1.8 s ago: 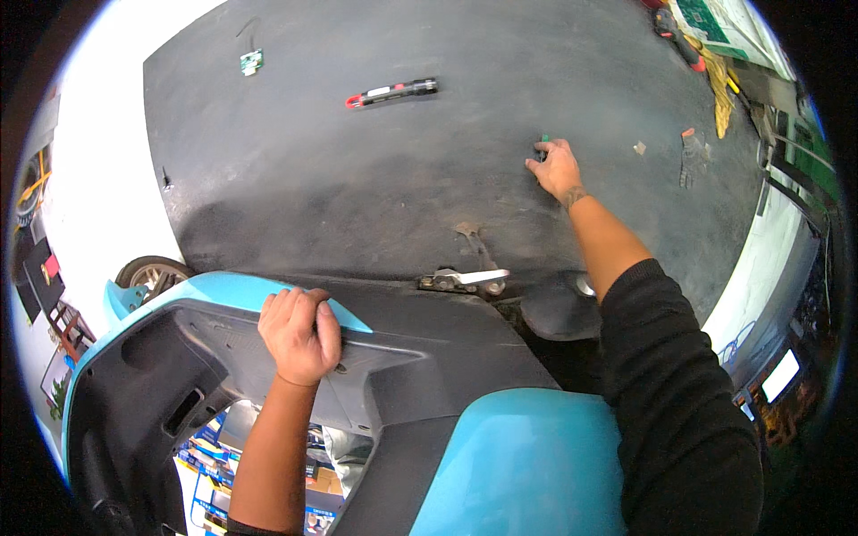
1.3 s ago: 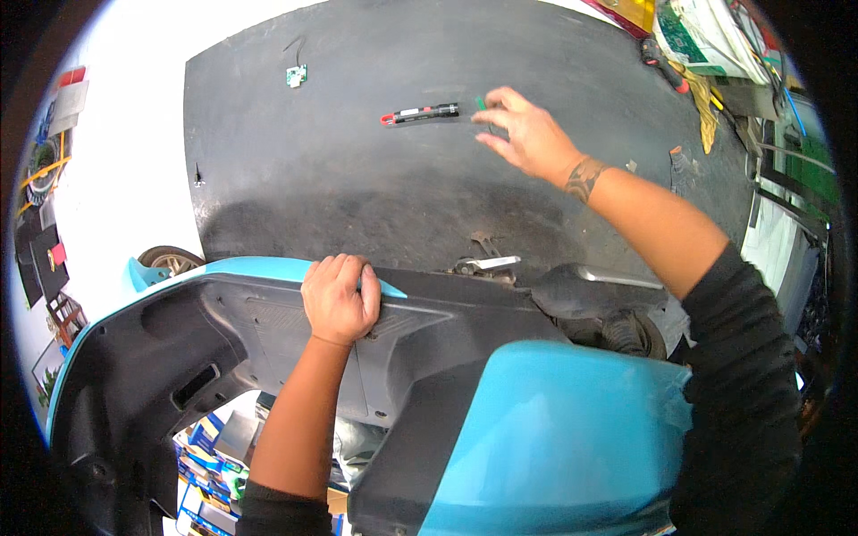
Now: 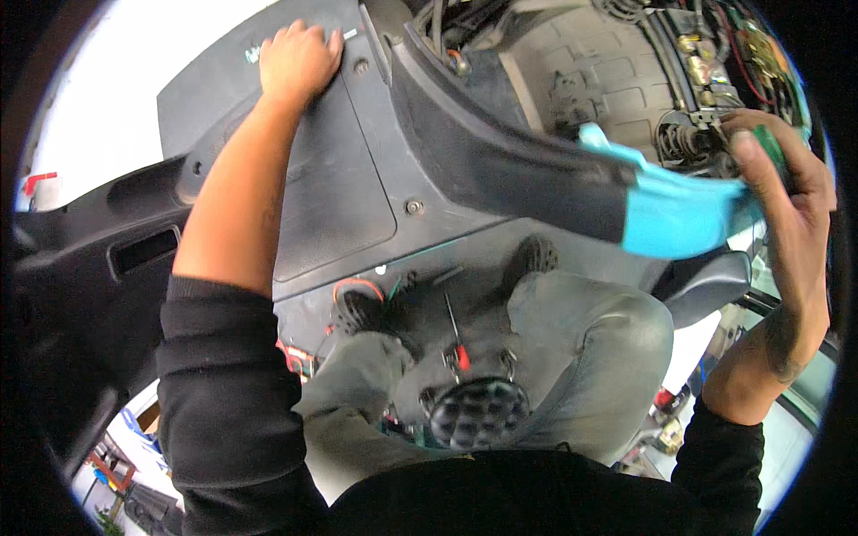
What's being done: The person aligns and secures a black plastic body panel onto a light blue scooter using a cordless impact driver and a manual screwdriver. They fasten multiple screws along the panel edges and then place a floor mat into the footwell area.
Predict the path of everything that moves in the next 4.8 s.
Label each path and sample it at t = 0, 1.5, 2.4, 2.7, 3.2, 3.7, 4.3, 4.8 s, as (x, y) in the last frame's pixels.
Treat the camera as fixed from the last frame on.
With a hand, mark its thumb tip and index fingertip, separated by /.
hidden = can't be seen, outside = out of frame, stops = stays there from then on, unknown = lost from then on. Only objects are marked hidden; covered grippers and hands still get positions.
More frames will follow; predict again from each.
round black plastic cap: hidden (363, 224) hidden hidden (295, 133) stops
metal hex key: hidden hidden (432, 192) (432, 197) (416, 200) (415, 204) (418, 209) (421, 210)
left hand: (334, 38)/(313, 39) (391, 220)/(374, 218) (310, 125)/(291, 109) (309, 127)/(289, 110) (307, 127)/(287, 110) (304, 128)/(286, 111) stops
right hand: (735, 146)/(743, 159) (468, 202)/(467, 183) (457, 229)/(441, 197) (449, 243)/(440, 203) (434, 250)/(420, 207) (442, 236)/(424, 203) (442, 243)/(429, 215) (442, 240)/(428, 214)

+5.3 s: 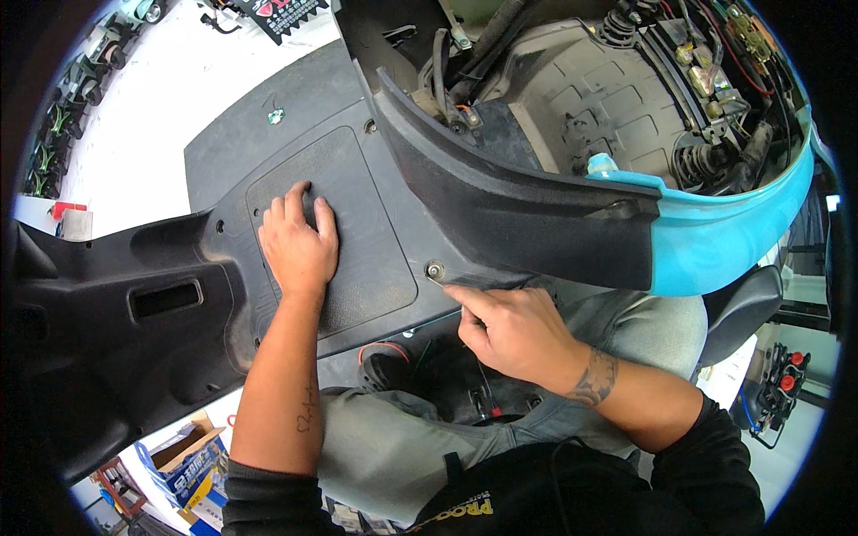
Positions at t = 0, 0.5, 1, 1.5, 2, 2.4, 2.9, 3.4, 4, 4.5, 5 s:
right hand: (468, 318)/(453, 288) (444, 336)/(436, 282) (455, 334)/(448, 291) (455, 326)/(448, 291) (452, 312)/(438, 282) (441, 309)/(432, 289) (447, 306)/(441, 293) (445, 307)/(443, 292) (442, 314)/(439, 300) (444, 307)/(443, 290) (450, 311)/(447, 291)

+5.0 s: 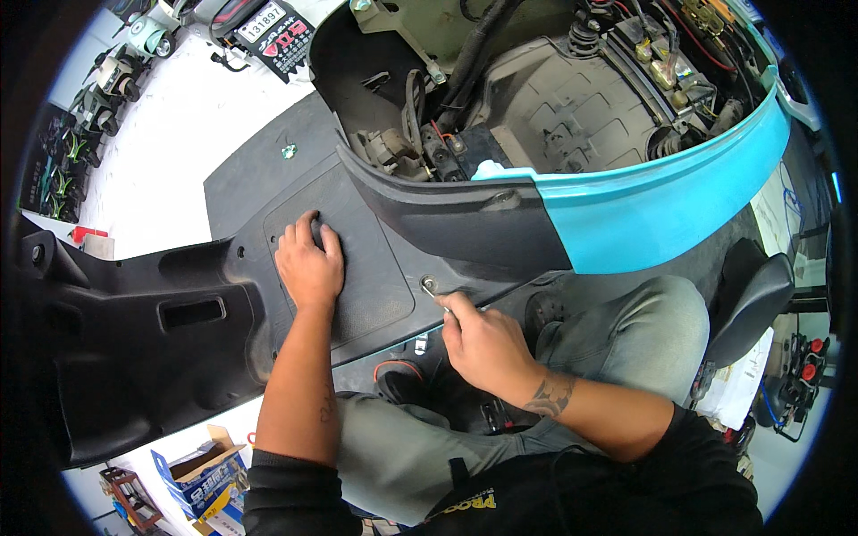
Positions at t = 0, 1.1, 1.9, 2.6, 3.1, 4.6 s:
round black plastic cap: (316, 232) (316, 230) (343, 266) (392, 305) (414, 309) hidden
metal hex key: (437, 299) (435, 294) (427, 413) (431, 432) (411, 407) hidden
left hand: (324, 228)/(311, 213) (323, 228)/(311, 213) (354, 264)/(357, 242) (387, 321)/(387, 287) (413, 316)/(416, 297) (416, 315)/(423, 290)
right hand: (447, 321)/(443, 303) (449, 322)/(445, 301) (448, 426)/(450, 420) (439, 420)/(446, 418) (430, 419)/(437, 417) (427, 421)/(434, 418)

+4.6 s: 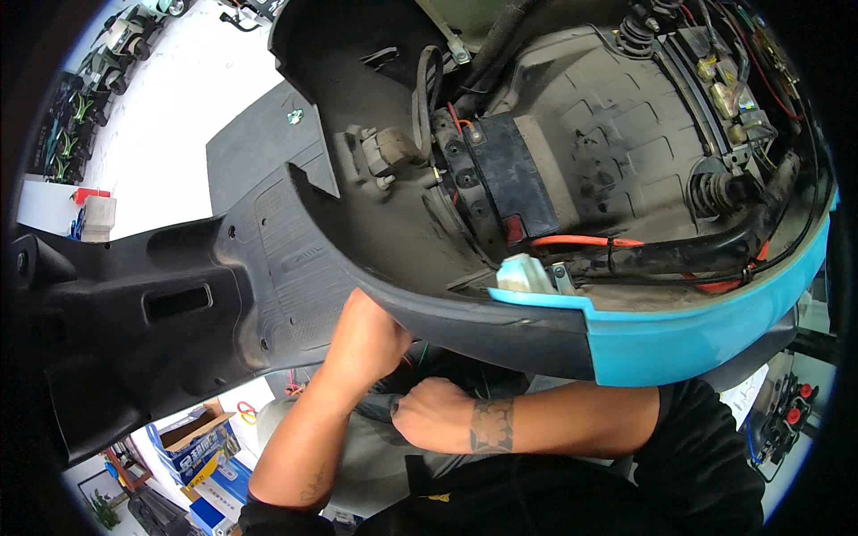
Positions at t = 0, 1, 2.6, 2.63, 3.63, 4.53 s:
metal hex key: hidden (410, 410) (408, 409) (408, 410) hidden (464, 265)
left hand: (410, 320)/(421, 294) (432, 308)/(428, 293) (435, 307)/(423, 286) (434, 307)/(423, 287) (423, 310)/(418, 300) (373, 275)/(341, 218)
right hand: (413, 423)/(421, 420) (423, 429)/(430, 424) (417, 422)/(430, 417) (418, 423)/(432, 418) (422, 417)/(430, 416) (427, 250)/(460, 301)

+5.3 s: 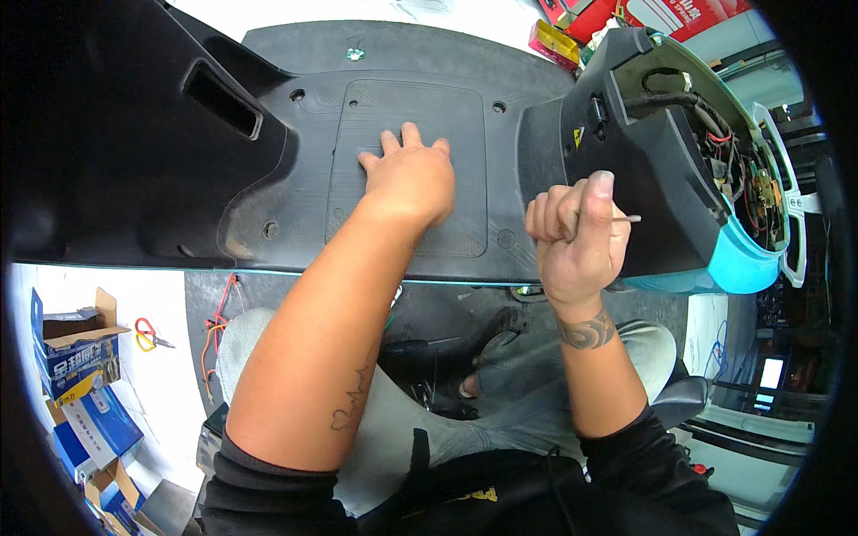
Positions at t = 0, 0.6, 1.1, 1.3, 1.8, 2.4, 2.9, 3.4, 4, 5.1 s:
metal hex key: (619, 220) (525, 189) (500, 285) (488, 323) (460, 403) (513, 349) (520, 340) (464, 317) (425, 319) (451, 289)
left hand: (422, 194)/(431, 152) (433, 204)/(433, 150) (491, 247)/(486, 160) (484, 249)/(475, 162) (483, 230)/(475, 172) (397, 364)/(390, 359) (392, 329)/(388, 330) (408, 330)/(407, 325) (475, 118)/(476, 108) (489, 124)/(489, 105)
right hand: (577, 184)/(556, 239) (510, 167)/(511, 218) (498, 352)/(510, 375) (498, 360)/(509, 376) (468, 406)/(475, 393) (526, 354)/(525, 341) (530, 355)/(527, 337) (477, 337)/(477, 320) (436, 329)/(441, 316) (457, 296)/(458, 289)

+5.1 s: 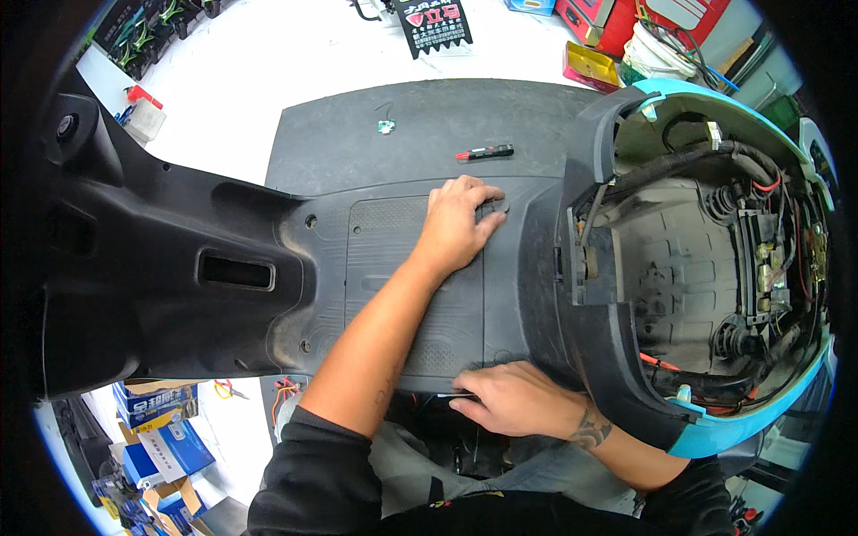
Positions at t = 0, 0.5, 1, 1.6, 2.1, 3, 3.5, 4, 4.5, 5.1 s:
metal hex key: (456, 395) (460, 397) (464, 395) (463, 395) (459, 395) (458, 396) (457, 395) (458, 397) (461, 395) (468, 382)
left hand: (499, 218)/(498, 195) (500, 223)/(502, 203) (505, 220)/(502, 207) (506, 221)/(505, 206) (505, 220)/(503, 204) (505, 220)/(502, 209) (500, 221)/(501, 203) (502, 222)/(496, 208) (505, 220)/(497, 212) (502, 216)/(481, 172)

